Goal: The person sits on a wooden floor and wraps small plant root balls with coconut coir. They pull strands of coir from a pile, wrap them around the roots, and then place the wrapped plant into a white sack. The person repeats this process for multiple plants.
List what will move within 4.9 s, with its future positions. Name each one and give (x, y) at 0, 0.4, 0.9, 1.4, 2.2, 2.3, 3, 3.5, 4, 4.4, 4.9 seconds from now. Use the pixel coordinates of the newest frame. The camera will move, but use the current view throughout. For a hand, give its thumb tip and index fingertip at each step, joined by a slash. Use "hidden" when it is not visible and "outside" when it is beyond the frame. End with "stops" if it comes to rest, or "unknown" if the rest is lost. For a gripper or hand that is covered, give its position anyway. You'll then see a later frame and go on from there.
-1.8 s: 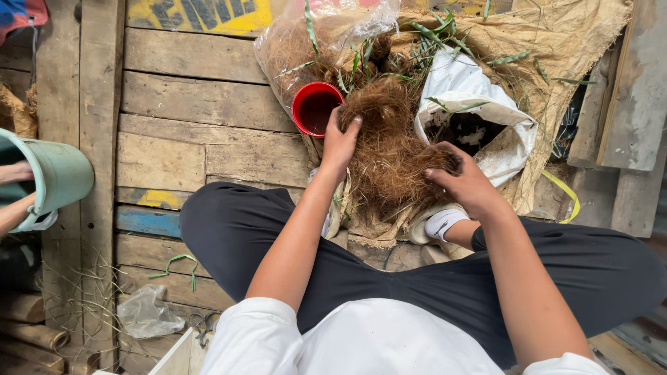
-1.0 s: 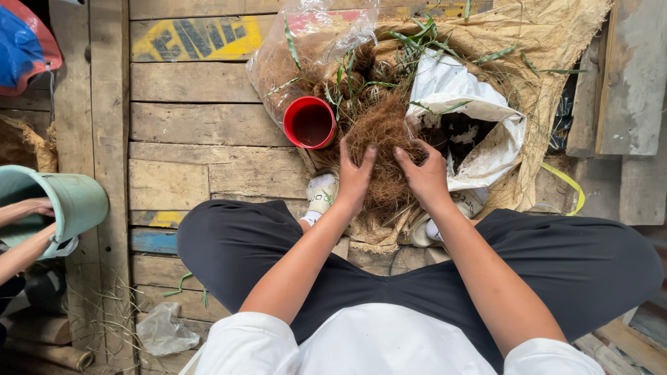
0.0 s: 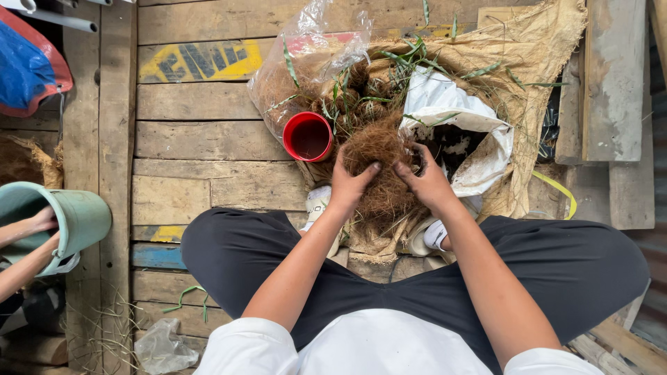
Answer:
clump of brown coconut coir: (377, 154) (382, 158) (378, 164) (375, 162) (379, 166) stops
left hand: (379, 165)/(356, 141) (385, 176)/(362, 146) (382, 180)/(367, 143) (371, 175)/(361, 154) (370, 178)/(358, 148) (366, 169)/(348, 134) (354, 168)/(358, 150) (364, 165)/(328, 121) (370, 171)/(355, 144) (344, 145)/(347, 141) (348, 148)/(343, 144)
right hand: (393, 165)/(409, 144) (386, 177)/(400, 151) (394, 170)/(393, 157) (379, 180)/(396, 153) (397, 169)/(401, 153) (400, 168)/(407, 152) (380, 187)/(401, 157) (396, 177)/(406, 155) (390, 179)/(397, 157) (396, 174)/(404, 152) (405, 165)/(403, 154)

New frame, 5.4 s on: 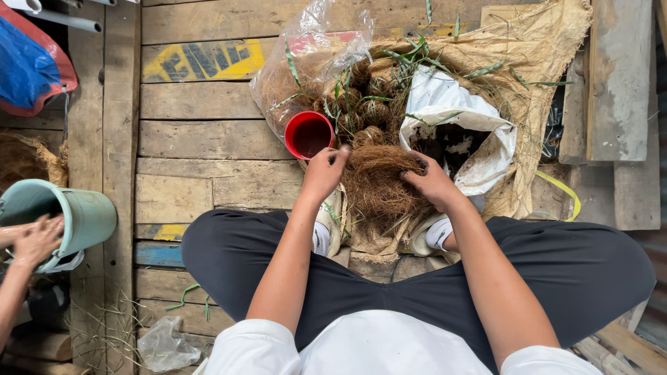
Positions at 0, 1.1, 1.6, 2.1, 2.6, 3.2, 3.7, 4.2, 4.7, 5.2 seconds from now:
left hand: (348, 148)/(342, 160) (379, 169)/(359, 150) (349, 160)/(346, 151) (359, 154)/(337, 125) (365, 171)/(364, 160) (364, 184)/(372, 161) (366, 193)/(370, 170) (370, 191)/(375, 171) (375, 192)/(373, 162) (394, 194)/(405, 168)
right hand: (404, 174)/(409, 154) (404, 169)/(402, 155) (407, 173)/(412, 131) (393, 168)/(397, 153) (404, 161)/(399, 155) (382, 181)/(402, 151) (382, 188)/(392, 144) (386, 188)/(391, 159) (388, 192)/(398, 164) (393, 195)/(391, 180)

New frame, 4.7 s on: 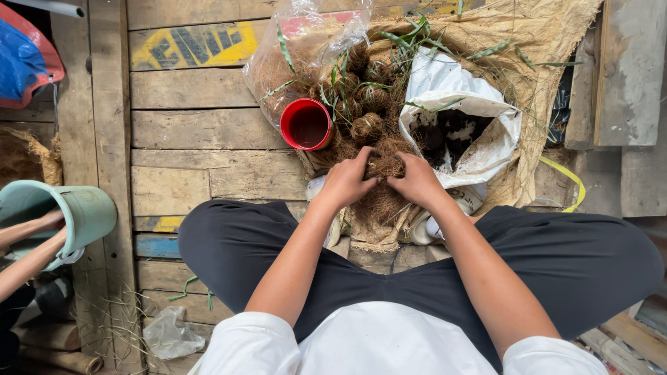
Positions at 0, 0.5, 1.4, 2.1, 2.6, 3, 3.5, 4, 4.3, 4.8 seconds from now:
clump of brown coconut coir: (386, 164) (393, 168) (387, 168) (380, 158) (381, 155) (370, 155) (372, 148) (374, 140) (377, 121) (376, 123)
left hand: (375, 181)/(373, 151) (395, 183)/(406, 157) (389, 166)/(388, 141) (367, 151)/(363, 135) (372, 157)/(369, 143) (342, 142)/(334, 125) (346, 145)/(342, 126) (359, 126)/(354, 112) (362, 123)/(356, 114) (359, 119)/(350, 112)
right hand: (388, 181)/(398, 152) (394, 183)/(392, 168) (387, 176)/(385, 154) (387, 167)/(395, 153) (392, 171)/(397, 145) (403, 173)/(405, 168) (391, 168)/(399, 149) (383, 177)/(395, 166) (435, 146)/(453, 135) (420, 151)/(447, 130)

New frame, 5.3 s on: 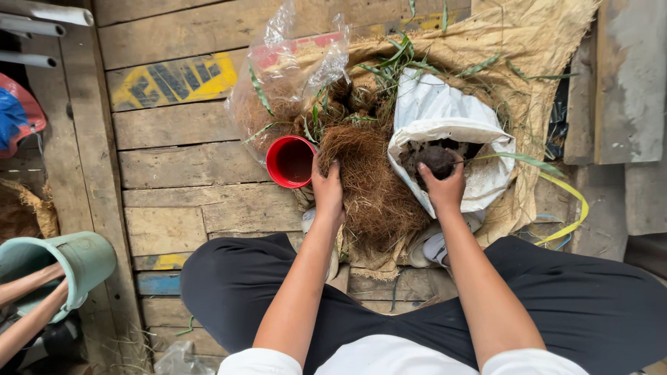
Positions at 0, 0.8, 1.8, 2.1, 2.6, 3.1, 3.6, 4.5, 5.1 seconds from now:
clump of brown coconut coir: (356, 161) (364, 201) (397, 211) (397, 219) (393, 221) (393, 214) (410, 209) (395, 221) (401, 242)
seedling with dark soil root ball: (435, 162) (379, 195) (391, 191) (393, 201) (402, 210) (404, 213) (410, 208) (398, 219) (403, 238)
left hand: (335, 162)/(321, 151) (352, 192)/(345, 169) (358, 193)/(365, 175) (365, 189)/(356, 165) (380, 194)/(380, 172) (384, 197)/(382, 175) (343, 219)/(364, 163) (410, 256)/(377, 176) (415, 269)/(399, 207)
right hand: (419, 166)/(446, 150) (368, 230)/(388, 170) (398, 228)/(418, 174) (390, 248)/(417, 172) (386, 259)/(413, 177) (382, 252)/(413, 174) (412, 229)/(429, 180) (384, 250)/(398, 200) (390, 256)/(397, 209)

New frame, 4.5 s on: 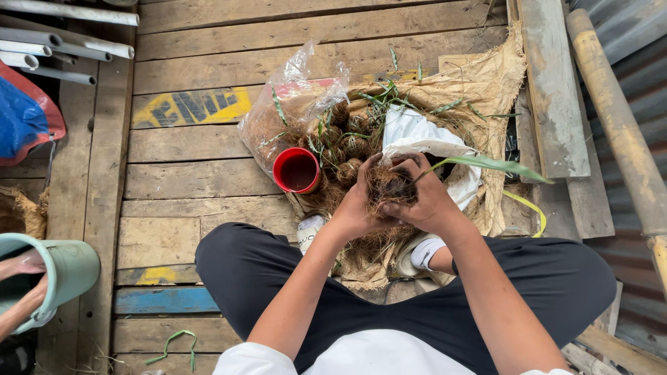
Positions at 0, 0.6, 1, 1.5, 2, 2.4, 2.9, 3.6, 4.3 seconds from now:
clump of brown coconut coir: (390, 187) (394, 198) (382, 186) (365, 183) (378, 181) (393, 179) (384, 193) stops
seedling with dark soil root ball: (392, 185) (396, 195) (386, 184) (365, 181) (378, 179) (393, 177) (384, 189) stops
left hand: (401, 222)/(376, 151) (406, 222)/(394, 170) (375, 191)/(380, 175) (338, 171)/(331, 178) (364, 183)/(365, 162) (393, 191)/(374, 159) (370, 190)/(375, 174) (374, 200)/(372, 169) (370, 190)/(372, 169)
right hand: (380, 209)/(393, 169) (386, 206)/(392, 176) (378, 188)/(397, 143) (419, 204)/(429, 166) (394, 186)/(400, 168) (414, 172)/(414, 156) (405, 186)/(402, 176) (409, 184)/(390, 168) (397, 180)/(391, 173)

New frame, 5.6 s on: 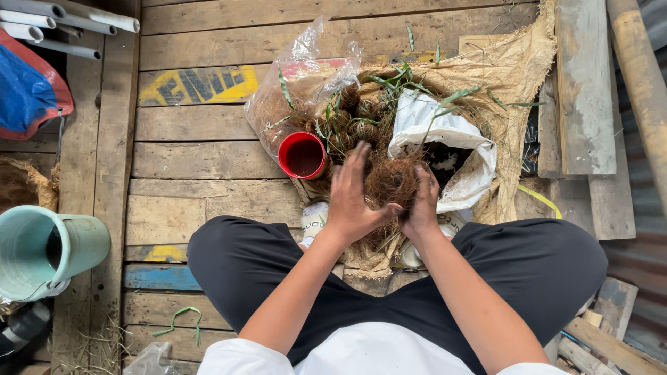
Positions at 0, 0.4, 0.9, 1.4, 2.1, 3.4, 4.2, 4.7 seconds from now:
clump of brown coconut coir: (394, 182) (403, 184) (403, 181) (402, 182) (397, 186) (367, 171) (357, 156) (364, 154)
seedling with dark soil root ball: (395, 180) (404, 182) (405, 179) (404, 180) (399, 184) (371, 167) (359, 154) (365, 151)
left hand: (400, 210)/(365, 147) (410, 214)/(384, 172) (394, 194)/(386, 171) (388, 185)/(377, 183) (381, 189)/(378, 181) (359, 167)/(373, 140) (355, 165)/(350, 133) (373, 160)/(354, 130)
right hand: (421, 168)/(417, 164) (425, 171)/(414, 167) (420, 174)/(416, 166) (414, 178)/(414, 167) (409, 183)/(413, 176) (390, 156)/(405, 108) (385, 169)/(382, 151) (381, 157)/(387, 140)

